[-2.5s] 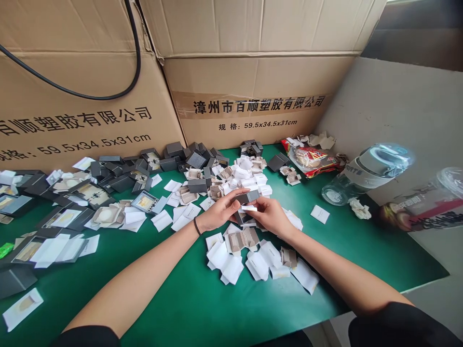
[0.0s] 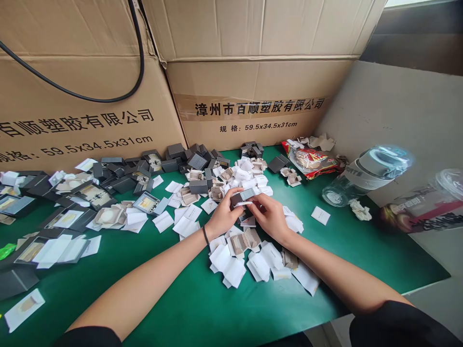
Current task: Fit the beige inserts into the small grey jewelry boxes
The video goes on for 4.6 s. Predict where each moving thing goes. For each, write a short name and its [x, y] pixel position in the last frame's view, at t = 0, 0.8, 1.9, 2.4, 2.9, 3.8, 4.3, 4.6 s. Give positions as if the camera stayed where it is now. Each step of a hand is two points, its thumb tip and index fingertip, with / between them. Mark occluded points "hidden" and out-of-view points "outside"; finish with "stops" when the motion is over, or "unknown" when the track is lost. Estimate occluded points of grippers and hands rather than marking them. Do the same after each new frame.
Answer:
small grey hinged jewelry box: [242, 200] [243, 202] [243, 200] [242, 199] [237, 199] [233, 197] stops
white and beige folded insert: [245, 203] [242, 206] [242, 205] [247, 201] [251, 197] [249, 195] [246, 198] [249, 199]
right hand: [251, 203]/[249, 205] [250, 207]/[246, 208] [252, 208]/[243, 206] [249, 211]/[236, 206] [261, 197]/[253, 198] [253, 203]/[252, 202] [246, 218]/[251, 211] [250, 212]/[250, 206]

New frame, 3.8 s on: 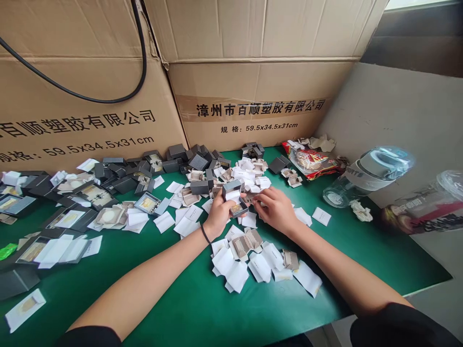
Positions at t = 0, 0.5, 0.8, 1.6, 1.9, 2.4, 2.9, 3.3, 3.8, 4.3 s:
left hand: [239, 203]/[237, 189] [237, 202]/[238, 191] [238, 202]/[237, 189] [239, 202]/[240, 191] [240, 202]/[241, 191] [238, 200]/[237, 188] [236, 200]/[235, 188] [236, 196]/[236, 189] [233, 193]/[236, 189] [233, 193]/[235, 189]
right hand: [254, 203]/[253, 203] [247, 219]/[252, 212] [251, 212]/[251, 207] [247, 215]/[250, 212] [247, 212]/[250, 212] [249, 206]/[249, 206] [253, 201]/[250, 200] [255, 199]/[251, 198] [259, 197]/[258, 197] [255, 201]/[256, 203]

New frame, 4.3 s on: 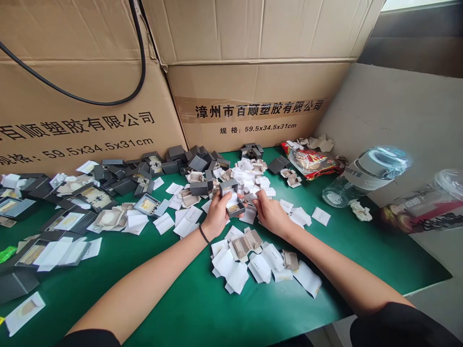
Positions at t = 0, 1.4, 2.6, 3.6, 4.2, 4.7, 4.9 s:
small grey hinged jewelry box: [232, 198] [240, 201] stops
left hand: [233, 193]/[234, 190] [245, 199]/[244, 195] [243, 198]/[245, 191] [246, 199]/[248, 191] [243, 197]/[246, 191] [244, 199]/[247, 196] [244, 199]/[246, 199]

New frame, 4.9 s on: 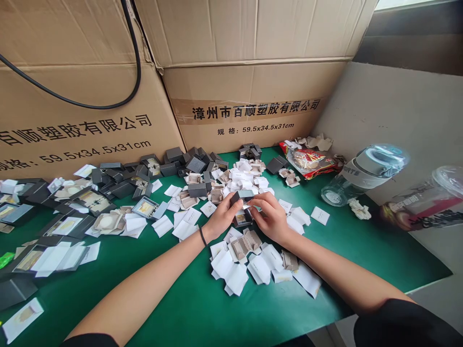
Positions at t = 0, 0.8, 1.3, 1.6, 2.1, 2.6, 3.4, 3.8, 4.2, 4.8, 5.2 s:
left hand: [242, 200]/[245, 200] [243, 204]/[244, 204] [244, 204]/[245, 206] [245, 203]/[244, 206] [243, 203]/[243, 204] [249, 207]/[246, 205] [248, 208]/[248, 209] stops

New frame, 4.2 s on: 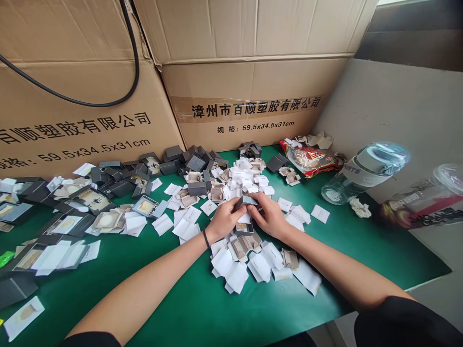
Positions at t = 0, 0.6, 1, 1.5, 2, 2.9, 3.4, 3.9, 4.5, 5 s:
right hand: [250, 206]/[246, 199] [252, 205]/[248, 199] [254, 206]/[248, 200] [254, 206]/[249, 199] [253, 207]/[247, 200] [249, 207]/[251, 209] [247, 208]/[253, 210] [248, 209]/[254, 211] [248, 209]/[252, 211] [248, 208]/[247, 207]

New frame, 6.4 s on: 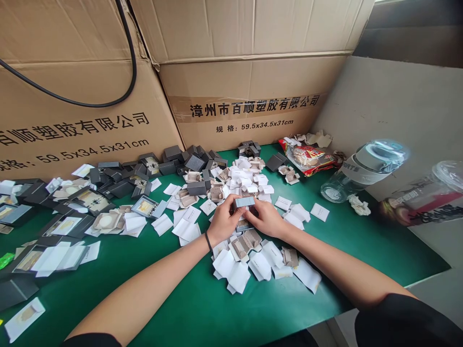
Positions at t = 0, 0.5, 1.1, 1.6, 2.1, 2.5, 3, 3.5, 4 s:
left hand: [244, 207]/[242, 203] [244, 207]/[242, 203] [245, 207]/[243, 203] [245, 207]/[243, 203] [244, 207]/[244, 204] [245, 207]/[244, 204] [243, 207]/[242, 203] [238, 209]/[242, 204] [236, 213]/[243, 203]

